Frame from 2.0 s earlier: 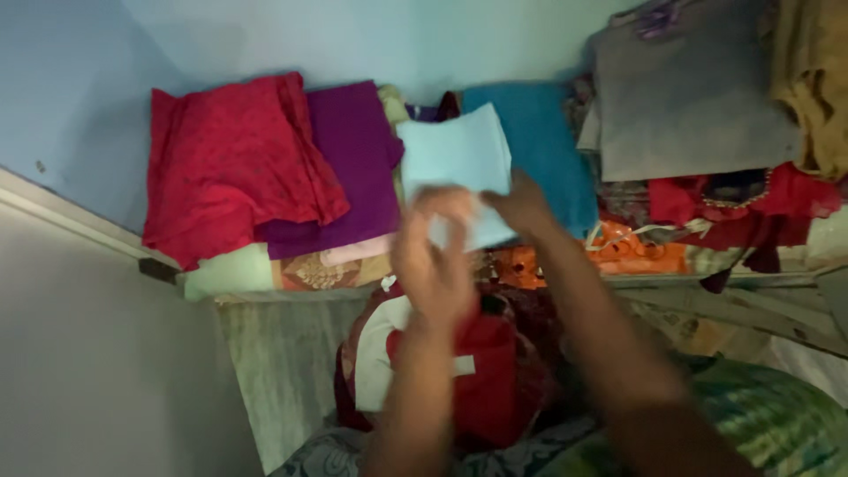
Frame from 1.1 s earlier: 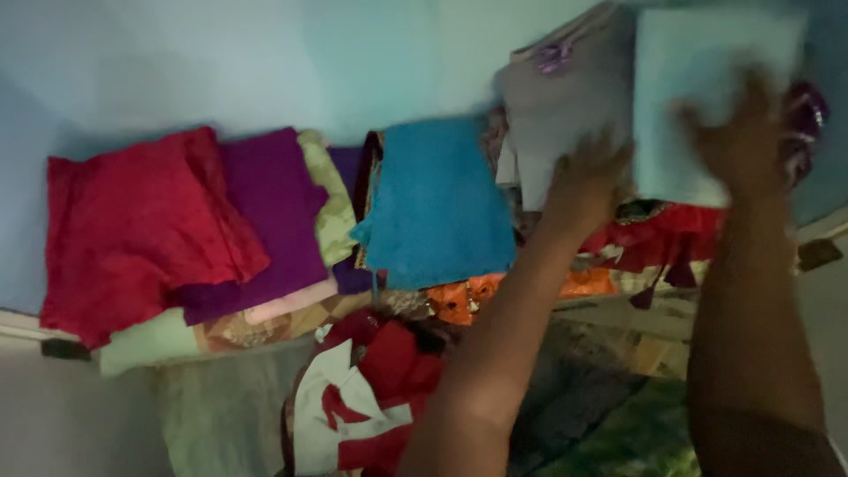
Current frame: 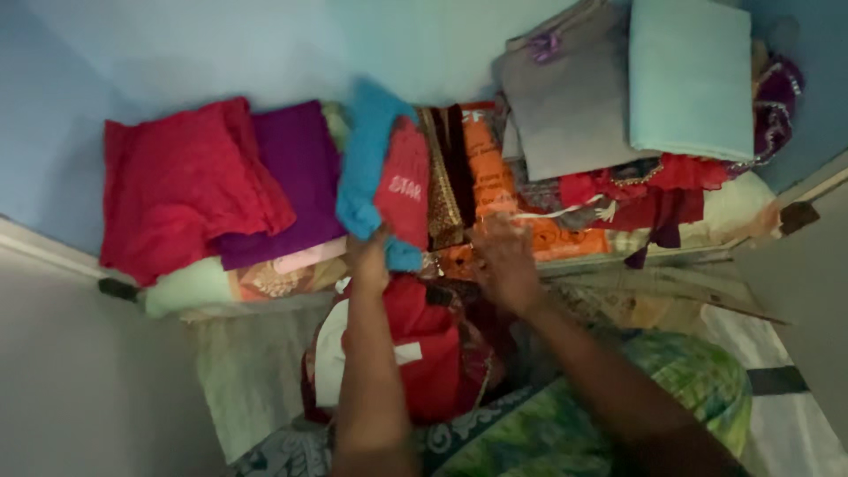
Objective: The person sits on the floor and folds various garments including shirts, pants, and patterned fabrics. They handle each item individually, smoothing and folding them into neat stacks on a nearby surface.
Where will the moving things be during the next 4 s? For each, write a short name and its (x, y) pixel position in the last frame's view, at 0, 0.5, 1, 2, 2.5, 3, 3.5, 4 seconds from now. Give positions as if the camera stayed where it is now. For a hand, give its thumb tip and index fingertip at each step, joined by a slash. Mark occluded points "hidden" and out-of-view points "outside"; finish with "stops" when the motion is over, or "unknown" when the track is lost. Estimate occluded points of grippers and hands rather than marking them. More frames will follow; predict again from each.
teal and red STAR clothes bundle: (384, 179) (386, 237) (409, 328) (401, 330) (406, 346) (406, 346) hidden hidden
maroon, gold and violet garment: (447, 172) (447, 172) (447, 172) (391, 175) (395, 212) (391, 291) (376, 355) (337, 392)
left hand: (387, 225)/(372, 211) (387, 247)/(373, 220) (359, 362)/(338, 328) (451, 368)/(434, 327) (444, 359)/(426, 319) (372, 316)/(368, 312) (319, 305)/(352, 293) (444, 346)/(387, 298)
right hand: (474, 266)/(472, 230) (489, 233)/(478, 221) (465, 296)/(482, 270) (425, 221)/(400, 190) (448, 231)/(423, 202) (441, 272)/(423, 247) (360, 409)/(355, 312) (435, 355)/(400, 317)

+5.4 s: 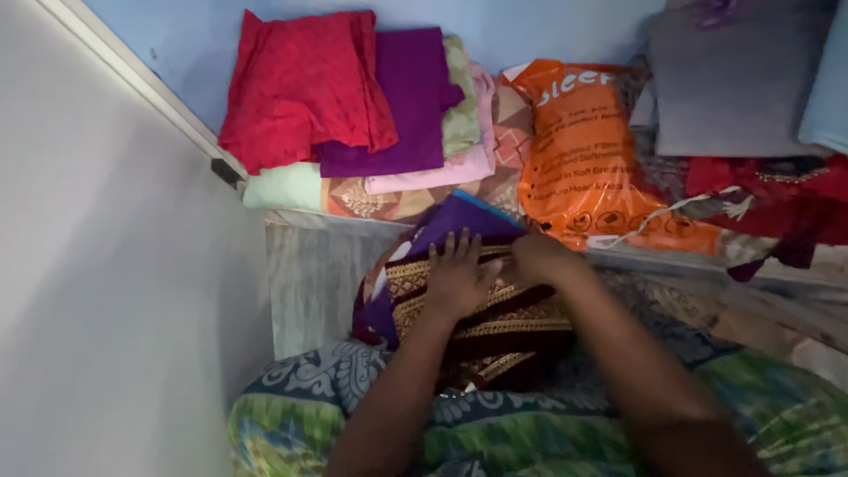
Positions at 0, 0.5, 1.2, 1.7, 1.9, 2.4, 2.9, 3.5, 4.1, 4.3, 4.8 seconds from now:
maroon, gold and violet garment: (474, 302) (460, 387) stops
purple folded garment: (404, 102) (394, 101) (428, 128) (474, 256) (480, 276) (483, 290) (463, 288) stops
green floral cloth: (460, 99) (460, 99) (460, 99) (460, 99) (460, 99) (460, 99) (430, 95) (482, 138) (531, 156) (513, 202) (494, 237)
pink garment with blue stripe: (444, 167) (444, 167) (444, 167) (444, 167) (444, 167) (444, 167) (418, 173) (444, 200) (529, 327) (486, 287) (452, 278)
left hand: (502, 261)/(477, 232) (503, 274)/(484, 233) (497, 265)/(479, 235) (332, 211)/(363, 187) (388, 203)/(398, 194) (527, 276)/(513, 233) (520, 282)/(510, 238) (536, 280)/(511, 232) (486, 220)/(497, 200) (386, 226)/(428, 202) (419, 261)/(402, 235)
right hand: (504, 282)/(514, 267) (401, 108)/(439, 70) (481, 123)/(472, 105) (527, 325)/(482, 283) (515, 357)/(469, 315) (505, 281)/(486, 257) (436, 136)/(497, 109) (512, 164)/(506, 160) (683, 168)/(623, 154) (617, 214)/(603, 163) (432, 285)/(444, 221)

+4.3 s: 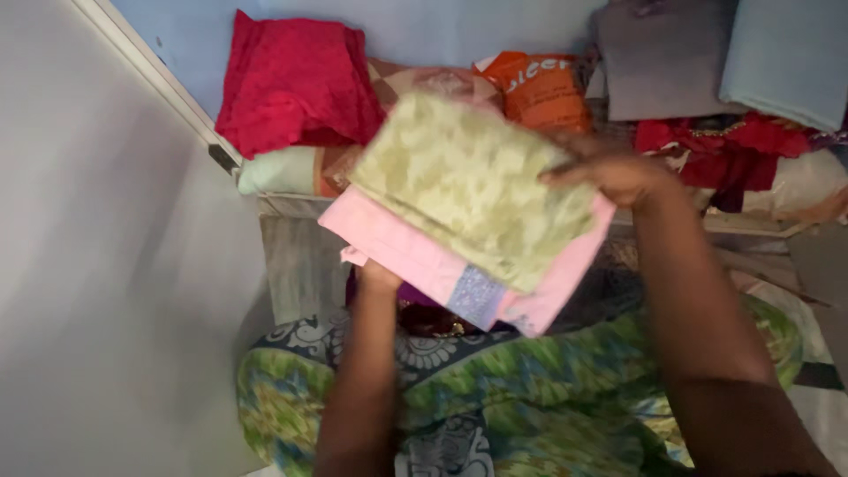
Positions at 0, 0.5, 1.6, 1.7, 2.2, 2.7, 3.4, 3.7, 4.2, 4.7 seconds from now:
green floral cloth: (470, 186) (459, 223) (448, 263) (519, 312) stops
pink garment with blue stripe: (457, 272) (429, 272) (452, 275) (402, 199) stops
red polka-dot garment: (295, 83) (295, 83) (295, 83) (295, 83) (291, 106) (279, 132) (394, 189) (434, 247) (443, 262) (443, 274)
left hand: (360, 214)/(397, 193) (392, 246)/(377, 227) (341, 187)/(289, 171) (349, 161)/(295, 147) (338, 151)/(287, 112) (296, 173)/(265, 148) (390, 296)/(409, 247) (412, 339)/(439, 300) (468, 375)/(465, 295) (453, 289)/(388, 186)
right hand: (552, 183)/(541, 147) (405, 266)/(413, 210) (433, 285)/(414, 245) (419, 250)/(410, 207) (409, 289)/(401, 243) (402, 277)/(395, 234) (422, 249)/(418, 212) (492, 235)/(479, 211) (519, 208)/(517, 199) (488, 269)/(487, 237)

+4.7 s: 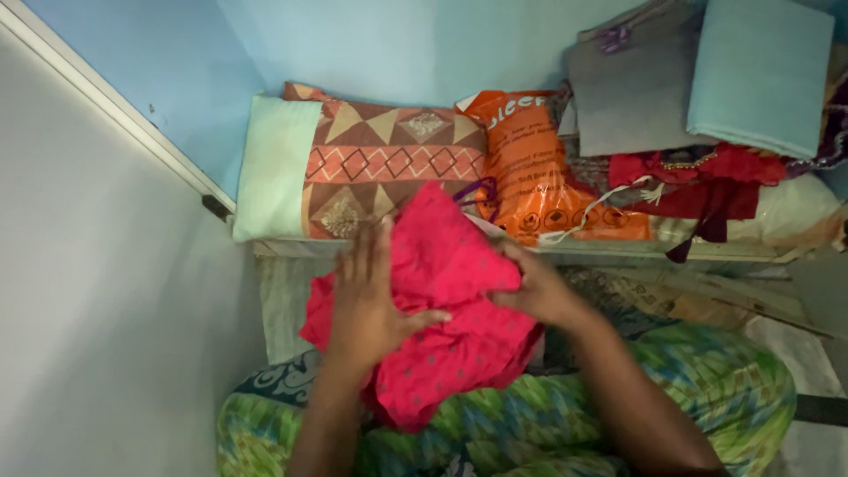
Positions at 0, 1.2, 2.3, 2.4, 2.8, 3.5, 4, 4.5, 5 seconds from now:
red polka-dot garment: (431, 305) (508, 241) (504, 262) (506, 261) (506, 265) (507, 241) (489, 132) (483, 161) (485, 148)
left hand: (448, 319)/(384, 222) (479, 197)/(480, 172) (488, 246)/(476, 219) (493, 253)/(472, 217) (498, 276)/(475, 231) (479, 249)/(476, 212) (475, 165)/(442, 135) (476, 211)/(461, 174) (493, 204)/(485, 190)
right hand: (486, 300)/(484, 268) (562, 240)/(525, 232) (543, 233)/(515, 236) (546, 233)/(517, 235) (550, 237)/(517, 235) (552, 231)/(527, 228) (508, 159)/(524, 123) (509, 199)/(512, 168) (502, 241)/(499, 216)

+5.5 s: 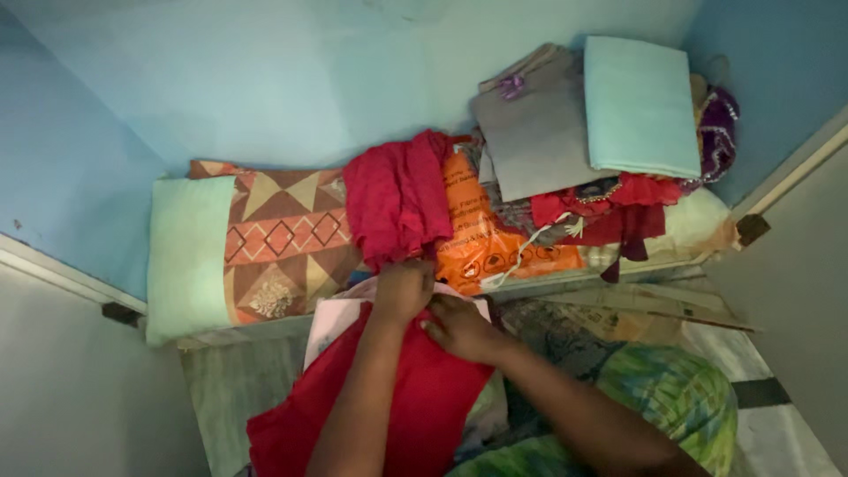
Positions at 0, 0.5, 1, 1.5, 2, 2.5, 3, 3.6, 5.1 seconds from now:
plain red folded garment: (391, 395) (386, 388) (385, 385) (386, 387) (387, 388) (385, 387) (385, 388) (383, 378) (452, 202)
left hand: (430, 278)/(429, 276) (444, 297)/(441, 298) (446, 295)/(443, 294) (447, 293)/(444, 293) (448, 293)/(446, 290) (447, 293)/(445, 292) (445, 294)/(444, 294) (413, 330)/(405, 277) (471, 221)/(455, 195)
right hand: (427, 328)/(426, 308) (432, 329)/(427, 318) (428, 329)/(426, 315) (428, 328)/(425, 317) (430, 330)/(431, 321) (430, 330)/(428, 317) (429, 329)/(429, 317) (441, 318)/(435, 308) (483, 218)/(482, 191)

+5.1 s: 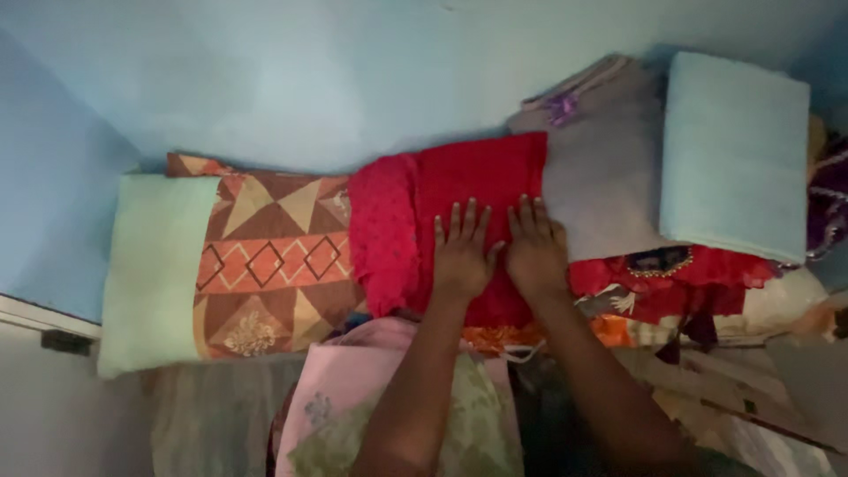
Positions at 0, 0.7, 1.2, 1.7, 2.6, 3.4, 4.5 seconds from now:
green floral cloth: (417, 424) (417, 424) (417, 424) (394, 439) (407, 203) (392, 219) (392, 219)
pink garment with blue stripe: (358, 378) (358, 378) (358, 378) (358, 378) (358, 378) (358, 378) outside
plain red folded garment: (484, 225) (494, 212) (492, 241) stops
left hand: (501, 243)/(485, 208) (495, 278)/(476, 249) (372, 341)/(342, 326) (401, 407)/(371, 371) (397, 233)/(363, 196) (405, 279)/(397, 278) (453, 387)/(443, 355)
right hand: (515, 240)/(518, 207) (500, 288)/(518, 250) (455, 366)/(468, 321) (417, 403)/(436, 335) (395, 229)/(415, 178) (419, 290)/(426, 249) (465, 322)/(463, 293)

